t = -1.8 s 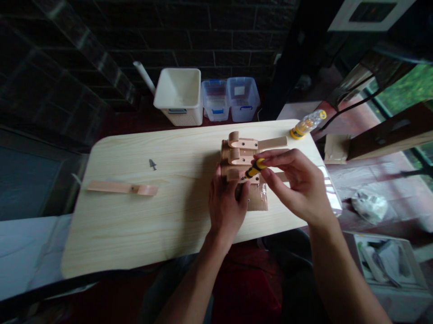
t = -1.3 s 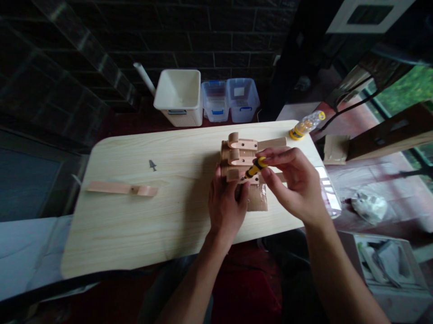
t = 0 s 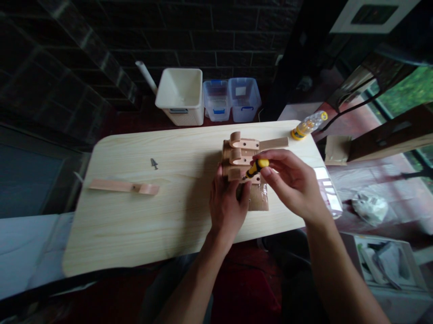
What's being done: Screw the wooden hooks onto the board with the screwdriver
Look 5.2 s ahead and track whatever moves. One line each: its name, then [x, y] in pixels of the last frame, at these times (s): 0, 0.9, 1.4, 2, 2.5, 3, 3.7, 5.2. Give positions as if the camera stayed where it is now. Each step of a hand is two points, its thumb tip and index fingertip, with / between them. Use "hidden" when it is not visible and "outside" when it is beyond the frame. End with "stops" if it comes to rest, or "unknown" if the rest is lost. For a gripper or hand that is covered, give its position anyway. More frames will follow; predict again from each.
right hand: [260, 174]/[256, 157] [266, 171]/[256, 158] [262, 173]/[257, 159] [262, 173]/[256, 160] [265, 175]/[256, 160] [263, 177]/[259, 161] [261, 174]/[258, 162] [268, 173]/[264, 161]

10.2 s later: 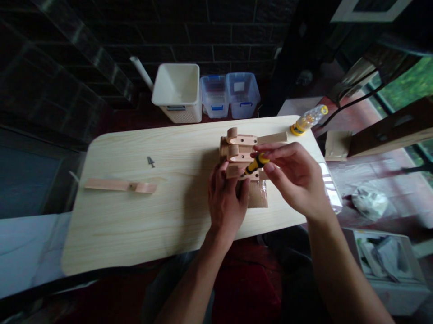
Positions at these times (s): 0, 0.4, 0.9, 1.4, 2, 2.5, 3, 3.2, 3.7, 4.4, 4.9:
right hand: [263, 170]/[265, 162] [263, 168]/[267, 162] [263, 169]/[267, 163] [265, 169]/[266, 163] [267, 167]/[270, 164] [267, 166]/[272, 163] [268, 165]/[272, 163] [269, 164]/[273, 163] stops

